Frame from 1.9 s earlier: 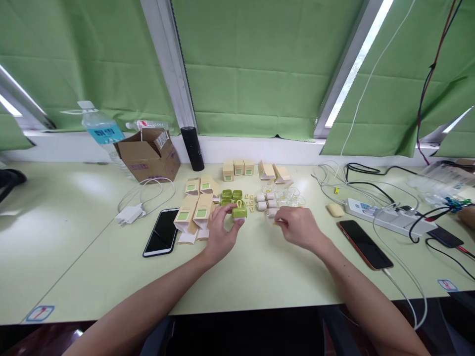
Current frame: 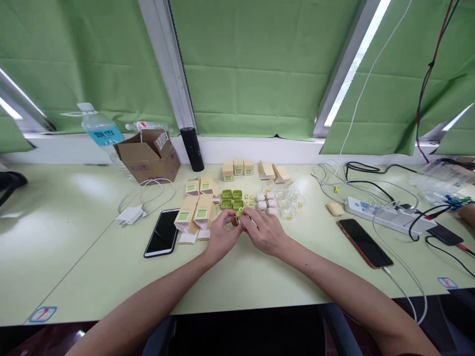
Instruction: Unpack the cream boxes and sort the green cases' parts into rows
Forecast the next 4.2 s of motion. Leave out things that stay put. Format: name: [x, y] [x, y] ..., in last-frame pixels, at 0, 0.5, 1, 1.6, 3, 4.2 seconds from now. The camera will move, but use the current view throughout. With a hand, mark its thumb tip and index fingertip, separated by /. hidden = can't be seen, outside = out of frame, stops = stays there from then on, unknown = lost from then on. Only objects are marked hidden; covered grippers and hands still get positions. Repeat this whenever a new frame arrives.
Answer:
pale pink earbud case: [247, 221] [251, 222] [249, 223] [252, 219] [262, 213] [264, 216]
left hand: [245, 221]/[239, 218] [245, 224]/[245, 214] [244, 223]/[248, 214] [247, 228]/[249, 211] [238, 218]/[236, 204] [239, 219]/[238, 205]
right hand: [246, 223]/[240, 220] [251, 227]/[246, 217] [250, 228]/[244, 218] [253, 224]/[249, 214] [264, 218]/[260, 211] [272, 218]/[268, 206]

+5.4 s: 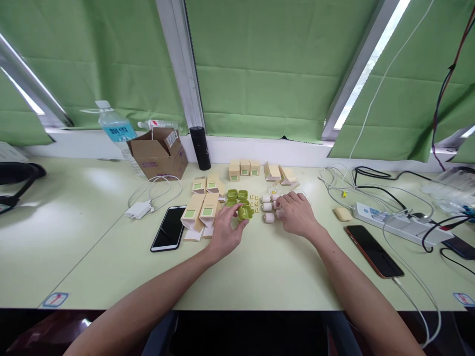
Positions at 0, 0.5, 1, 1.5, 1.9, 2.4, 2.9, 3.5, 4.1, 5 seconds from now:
green case lid: [245, 213] [250, 217] [252, 223] [254, 226] [255, 227] [256, 226] [253, 219] stops
left hand: [245, 219]/[243, 205] [249, 225]/[250, 211] [252, 228]/[253, 213] [256, 232]/[257, 216] [255, 232]/[259, 218] [254, 230]/[258, 217] [252, 228]/[252, 207] [249, 221]/[248, 221] [245, 222]/[246, 224] [247, 220]/[250, 221]
right hand: [284, 216]/[279, 208] [262, 222]/[254, 217] [259, 228]/[252, 220] [261, 224]/[255, 228] [264, 222]/[258, 226] [265, 222]/[259, 222] [258, 229]/[256, 209] [257, 229]/[255, 213] [253, 230]/[254, 213] [257, 225]/[251, 219]

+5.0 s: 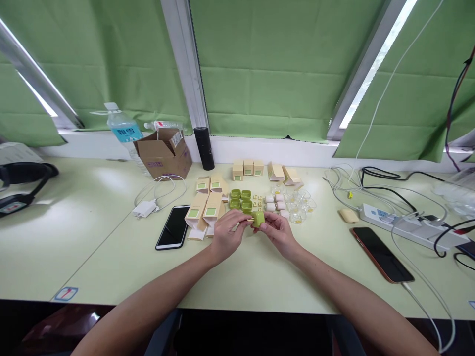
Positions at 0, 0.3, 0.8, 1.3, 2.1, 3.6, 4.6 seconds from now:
green case lid: [258, 219] [257, 219] [257, 219] [259, 217] [255, 225] [235, 210] [235, 217]
small yellow ring clip: [251, 220] [251, 220] hidden hidden hidden [256, 207] [255, 209]
left hand: [250, 220]/[254, 221] [250, 220]/[253, 221] [251, 221]/[254, 224] [252, 225]/[250, 203] [256, 230]/[261, 217] [235, 214]/[238, 202] [228, 223]/[232, 214]
right hand: [260, 226]/[255, 219] [259, 226]/[254, 218] [260, 226]/[255, 222] [259, 226]/[259, 209] [263, 226]/[256, 224] [263, 209]/[259, 215] [256, 247]/[256, 252]

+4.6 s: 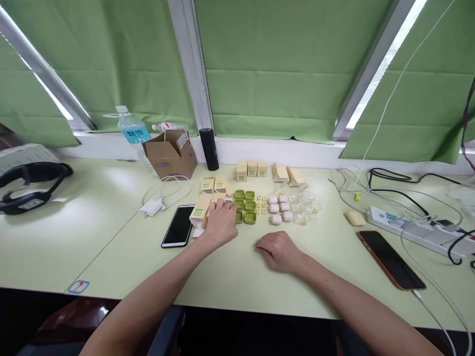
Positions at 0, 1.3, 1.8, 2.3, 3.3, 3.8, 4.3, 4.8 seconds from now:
cream box with green label: [262, 170] [262, 170] [262, 169] [264, 175] [256, 234] [260, 238] stops
left hand: [232, 224]/[235, 214] [247, 238]/[251, 241] [254, 235]/[253, 240] [246, 224]/[250, 218] [257, 236]/[261, 224] [253, 238]/[264, 229] stops
right hand: [259, 247]/[259, 253] [276, 181]/[272, 178] [267, 174]/[262, 164] [269, 182]/[266, 167] [263, 238]/[263, 214] [265, 243]/[262, 216] [265, 243]/[261, 216] [267, 242]/[265, 215]

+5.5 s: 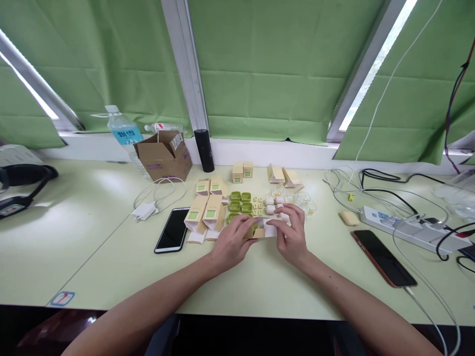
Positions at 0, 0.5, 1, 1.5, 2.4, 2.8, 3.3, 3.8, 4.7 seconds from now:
cream box with green label: [256, 228] [255, 229] [255, 233] [252, 228] [260, 250] [243, 216] [245, 214] [252, 188] [256, 180]
green case with pink insert: hidden hidden hidden [291, 209] [280, 216] [261, 238] stops
clear plastic cover: hidden hidden hidden [283, 212] [272, 220] [260, 244] stops
left hand: [254, 237]/[258, 221] [247, 233]/[257, 217] [249, 236]/[262, 223] [253, 239]/[254, 216] [256, 263]/[262, 237] [233, 221]/[232, 201] [234, 210]/[236, 198] [235, 184]/[238, 177] [255, 195]/[247, 181]
right hand: [277, 226]/[267, 225] [264, 233]/[268, 242] [263, 228]/[263, 233] [299, 203]/[297, 209] [285, 210]/[284, 215] [266, 230]/[264, 233] [265, 219]/[259, 219] [260, 190]/[257, 195] [259, 185]/[259, 186]

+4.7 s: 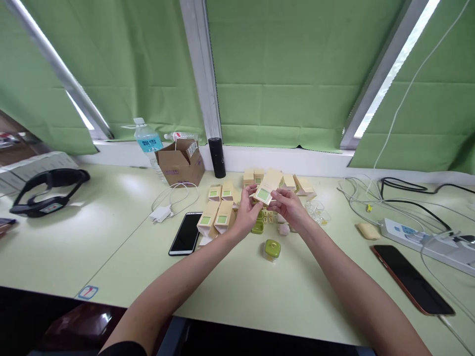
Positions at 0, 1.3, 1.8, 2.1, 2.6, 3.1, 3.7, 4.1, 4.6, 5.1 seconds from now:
cream box with green label: [267, 187] [271, 185] [266, 186] [267, 186] [261, 192] [218, 190] [224, 192] stops
green case with pink insert: [272, 248] [272, 248] [272, 248] [272, 248] [272, 248] [272, 248] [272, 248] [273, 246] [271, 243] [278, 236]
clear plastic cover: [271, 256] [271, 256] [271, 256] [271, 256] [271, 256] [271, 256] [271, 256] [272, 255] [269, 251] [272, 244]
left hand: [266, 202]/[258, 188] [270, 205]/[264, 188] [266, 201]/[260, 186] [270, 203]/[261, 187] [263, 197]/[257, 200] [216, 190]/[209, 191] [209, 187]/[207, 182] [257, 243]/[268, 218] [268, 255]/[270, 230] [268, 247]/[272, 225]
right hand: [270, 192]/[270, 193] [276, 185]/[275, 190] [272, 186]/[274, 188] [273, 187]/[273, 190] [268, 192]/[272, 190] [293, 210]/[293, 215] [285, 223]/[284, 225] [274, 246]/[275, 242] [276, 240]/[272, 243] [282, 226]/[282, 229]

